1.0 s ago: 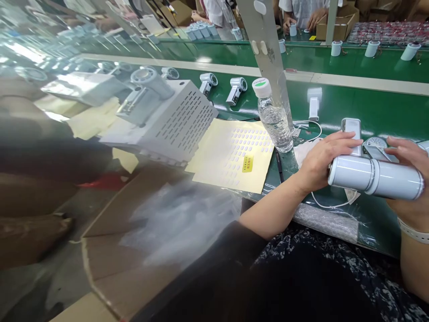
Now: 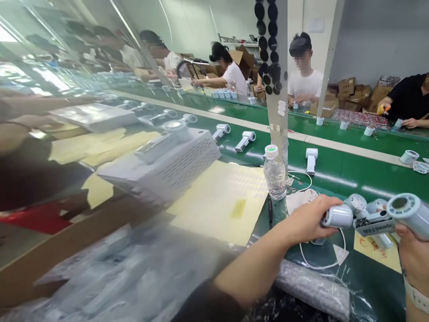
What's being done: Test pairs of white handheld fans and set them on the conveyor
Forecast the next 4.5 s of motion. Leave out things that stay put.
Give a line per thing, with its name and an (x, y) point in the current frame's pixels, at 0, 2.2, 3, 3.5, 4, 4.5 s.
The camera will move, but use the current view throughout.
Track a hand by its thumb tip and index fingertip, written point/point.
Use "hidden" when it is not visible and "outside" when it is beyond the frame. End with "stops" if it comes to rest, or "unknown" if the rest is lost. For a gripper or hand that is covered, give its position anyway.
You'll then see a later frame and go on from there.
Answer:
white handheld fan: hidden hidden (311, 198) (315, 201) (305, 196) (296, 202)
white handheld fan: (311, 159) hidden (347, 190) (338, 188) (331, 180) (327, 180)
white charging cable: (316, 267) (316, 267) (316, 267) (320, 273) (307, 269) (306, 271)
left hand: (334, 236)/(339, 204) (360, 231)/(347, 206) (323, 177)/(336, 184) (314, 177)/(330, 188) (294, 166)/(318, 187) (300, 176)/(321, 194)

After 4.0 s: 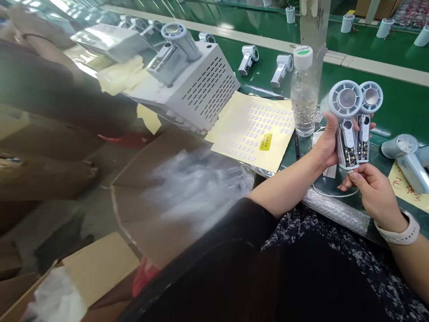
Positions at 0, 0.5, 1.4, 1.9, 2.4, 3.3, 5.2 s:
white handheld fan: (345, 122) (345, 124) (340, 124) (341, 122) (360, 117) (372, 134) (362, 131)
white handheld fan: (367, 118) (364, 116) (364, 118) (363, 117) (420, 134) (412, 143) (410, 143)
white charging cable: (328, 195) (328, 197) (332, 194) (338, 199) (342, 191) stops
left hand: (324, 95)/(351, 124) (333, 104)/(353, 132) (314, 98)/(349, 127) (319, 99)/(354, 119) (347, 109)/(357, 123) (383, 160)/(373, 145) (372, 133)/(360, 129)
right hand: (349, 169)/(350, 178) (355, 166)/(357, 176) (359, 163)/(357, 177) (369, 166)/(364, 180) (386, 163)/(392, 154) (390, 161)/(388, 155) (389, 160)/(385, 155)

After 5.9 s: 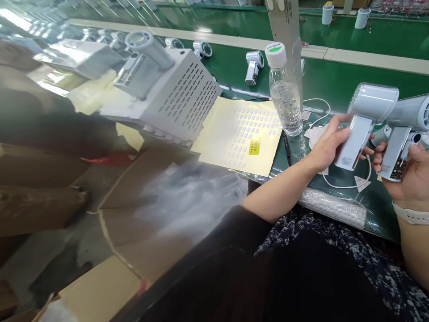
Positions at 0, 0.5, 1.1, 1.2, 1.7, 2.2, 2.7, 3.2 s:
white handheld fan: (363, 123) (368, 127) (362, 131) (362, 131) (348, 132) (358, 132) (369, 137) (366, 136)
white handheld fan: (404, 134) (405, 142) (401, 139) (400, 138) (396, 151) (400, 145) stops
left hand: (357, 124)/(355, 122) (364, 133)/(357, 127) (362, 128)/(353, 131) (362, 128)/(353, 131) (358, 134)/(355, 132) (358, 138)/(355, 130) (373, 145)/(355, 133) (369, 147)/(358, 135)
right hand: (406, 143)/(390, 140) (428, 136)/(395, 137) (416, 132)/(395, 133) (414, 133)/(393, 134) (403, 144)/(386, 156) (410, 144)/(401, 139) (401, 150)/(404, 138) (405, 149)/(404, 138)

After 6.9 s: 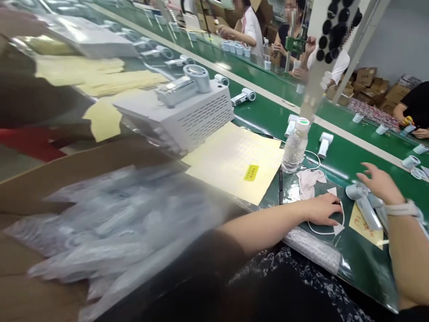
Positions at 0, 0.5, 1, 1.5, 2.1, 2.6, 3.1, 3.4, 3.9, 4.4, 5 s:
white handheld fan: (291, 125) (303, 141) (316, 160) (331, 181) (326, 178) (324, 179) (320, 177) (324, 180) (333, 182) (354, 178) (345, 182)
white handheld fan: (325, 144) (329, 158) (333, 175) (338, 197) (339, 190) (330, 189) (320, 189) (334, 186) (344, 182) (358, 199) (368, 189)
white charging cable: (322, 233) (324, 235) (325, 237) (323, 228) (314, 239) (305, 233) (308, 238) (308, 231) (308, 234) (321, 229) (321, 229)

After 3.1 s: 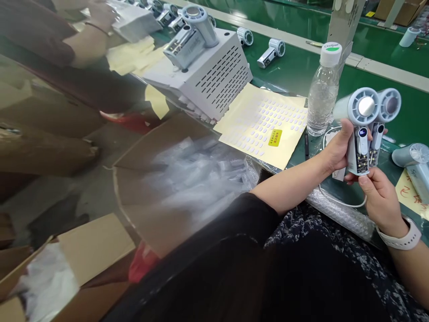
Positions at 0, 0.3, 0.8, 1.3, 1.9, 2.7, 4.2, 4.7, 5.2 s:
white handheld fan: (359, 128) (353, 126) (357, 135) (407, 131) (380, 140) (383, 143) (374, 140) (366, 140) (369, 147)
white handheld fan: (382, 123) (375, 126) (378, 128) (403, 165) (421, 151) (420, 152) (407, 157) (405, 158) (421, 162)
white charging cable: (334, 202) (335, 196) (335, 199) (350, 195) stops
left hand: (354, 105)/(367, 138) (338, 97)/(361, 130) (342, 109)/(359, 142) (388, 169)/(381, 156) (386, 168)/(374, 147) (394, 170)/(377, 151) (374, 149)/(381, 152) (371, 127)/(375, 149) (375, 138)/(368, 143)
right hand: (357, 175)/(353, 181) (358, 174)/(355, 185) (366, 170)/(363, 182) (383, 166)/(387, 155) (391, 168)/(398, 159) (395, 169)/(398, 162) (392, 166)/(393, 164) (389, 169)/(390, 163) outside/(396, 166)

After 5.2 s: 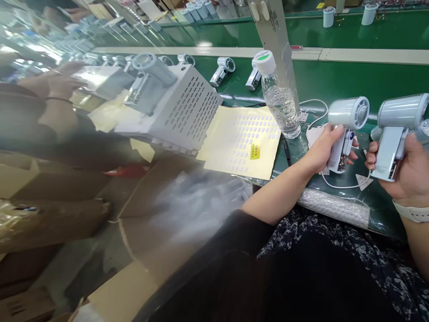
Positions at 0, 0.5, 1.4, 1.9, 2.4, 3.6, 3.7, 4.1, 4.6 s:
white handheld fan: (345, 132) (351, 131) (344, 135) (345, 134) (346, 128) (359, 135) (360, 135) (362, 136) (361, 144)
white handheld fan: (397, 134) (394, 131) (398, 130) (389, 132) (394, 143) (396, 143) (396, 144) (395, 145) (401, 148)
left hand: (348, 122)/(346, 128) (349, 117)/(349, 130) (337, 111)/(351, 143) (342, 115)/(352, 144) (352, 126)/(351, 131) (355, 141)/(347, 128) (357, 140)/(347, 129) (363, 142)/(354, 126) (363, 152)/(357, 133)
right hand: (413, 128)/(376, 145) (419, 126)/(377, 139) (425, 123)/(380, 133) (401, 130)/(375, 135) (407, 135)/(379, 147) (404, 138)/(392, 138) (405, 137)/(391, 139) (403, 139)/(393, 126) (366, 161)/(391, 137)

